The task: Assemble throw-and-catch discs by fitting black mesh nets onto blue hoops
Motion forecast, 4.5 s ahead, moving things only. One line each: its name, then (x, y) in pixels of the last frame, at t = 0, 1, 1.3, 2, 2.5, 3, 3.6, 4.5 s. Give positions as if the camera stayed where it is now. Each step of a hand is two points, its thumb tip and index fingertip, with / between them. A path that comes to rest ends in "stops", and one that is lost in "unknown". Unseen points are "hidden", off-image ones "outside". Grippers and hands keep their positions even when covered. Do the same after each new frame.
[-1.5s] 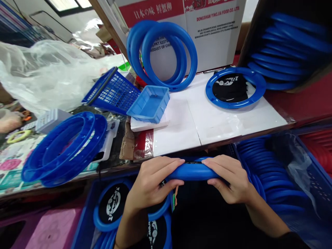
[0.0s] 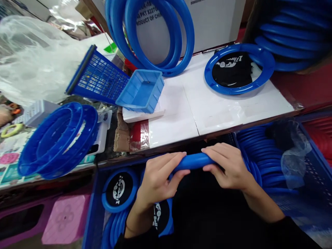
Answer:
assembled blue disc with black net: (193, 163) (178, 158) (178, 155) (178, 157) (179, 157) (178, 159) (169, 162) (178, 157)
left hand: (188, 173)/(189, 159) (182, 160)/(186, 154) (174, 167)/(172, 153) (189, 171)/(191, 156) (182, 172)/(184, 158) (162, 166)/(159, 158) (174, 167)/(172, 156) (171, 167)/(165, 159)
right hand: (203, 171)/(199, 157) (203, 163)/(200, 149) (203, 160)/(202, 147) (193, 171)/(189, 157) (191, 172)/(188, 153) (213, 159)/(208, 146) (198, 161)/(192, 150) (223, 146)/(220, 141)

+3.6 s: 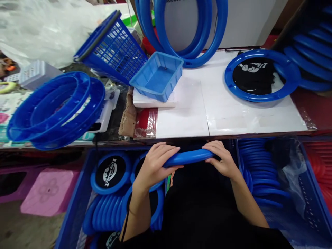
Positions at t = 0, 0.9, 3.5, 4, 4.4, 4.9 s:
assembled blue disc with black net: (186, 157) (206, 146) (102, 174) stops
left hand: (179, 162)/(179, 150) (173, 161)/(167, 151) (150, 185)/(151, 185) unknown
right hand: (205, 160)/(202, 148) (229, 150)/(227, 144) (142, 183)/(139, 184) (194, 92)/(191, 89) (201, 72)/(196, 63) (205, 74)/(205, 64)

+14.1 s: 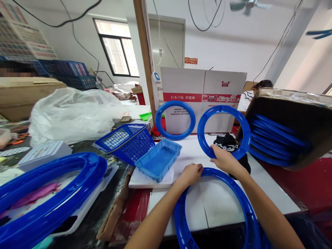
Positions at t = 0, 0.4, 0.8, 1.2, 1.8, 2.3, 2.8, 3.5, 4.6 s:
blue plastic hoop: (216, 218) (214, 216) (209, 206) (213, 207) (211, 199) (214, 201) (216, 198) stops
blue plastic hoop: (224, 133) (218, 112) (211, 121) stops
black mesh net with white logo: (231, 152) (231, 152) (231, 152) (233, 154) (243, 153) (243, 155) (246, 154) (216, 164) (214, 198)
left hand: (201, 169)/(202, 171) (202, 168)/(202, 171) (201, 168)/(201, 172) (202, 167)/(201, 171) (199, 168)/(201, 163) (200, 166)/(203, 159) (205, 174)/(207, 167) (205, 158)/(207, 161) (199, 176)/(202, 176)
right hand: (211, 159)/(209, 150) (205, 131)/(204, 126) (201, 136)/(200, 131) (220, 146)/(219, 145) (257, 140)/(253, 139) (250, 140)/(244, 140) (257, 138)/(248, 144) (222, 151)/(223, 154) (233, 172)/(221, 174)

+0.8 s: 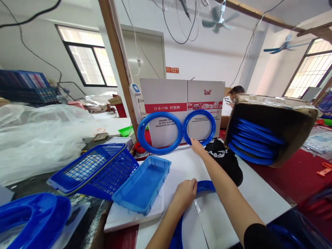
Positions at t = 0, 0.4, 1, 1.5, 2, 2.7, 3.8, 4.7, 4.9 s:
blue plastic hoop: (210, 228) (214, 229) (209, 219) (213, 220) (215, 216) (216, 213) stops
black mesh net with white logo: (224, 160) (225, 160) (234, 158) (234, 161) (238, 161) (211, 178) (214, 221) (218, 210) (216, 206)
left hand: (196, 183)/(196, 187) (196, 182)/(196, 185) (193, 183)/(195, 176) (194, 180)/(197, 172) (201, 189)/(202, 180) (198, 172)/(201, 174) (194, 195)/(198, 193) (207, 190)/(204, 184) (201, 184)/(201, 172)
right hand: (191, 146)/(190, 140) (211, 153)/(210, 153) (245, 144)/(241, 143) (238, 144)/(233, 145) (245, 143)/(238, 149) (215, 161)/(216, 164) (229, 183)/(217, 186) (235, 190)/(235, 185) (229, 186)/(232, 183)

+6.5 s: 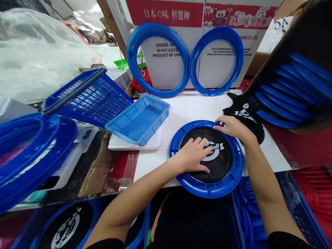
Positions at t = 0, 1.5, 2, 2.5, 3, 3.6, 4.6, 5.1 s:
blue plastic hoop: (206, 159) (201, 160) (201, 161) (201, 160) (200, 161) (200, 159) (203, 140) (203, 141)
black mesh net with white logo: (207, 154) (201, 153) (200, 152) (200, 151) (199, 151) (200, 149) (205, 133) (201, 131)
left hand: (209, 172)/(209, 150) (190, 131)/(198, 128) (188, 132)/(197, 126) (187, 131)/(196, 126) (189, 129)/(196, 127) (191, 136)/(192, 134) (199, 144)/(198, 146) (204, 151)/(201, 144)
right hand: (213, 127)/(214, 125) (205, 129)/(200, 128) (206, 128)/(199, 126) (207, 127)/(198, 125) (208, 129)/(200, 127) (202, 134)/(201, 132) (215, 118)/(213, 118) (208, 139)/(203, 142)

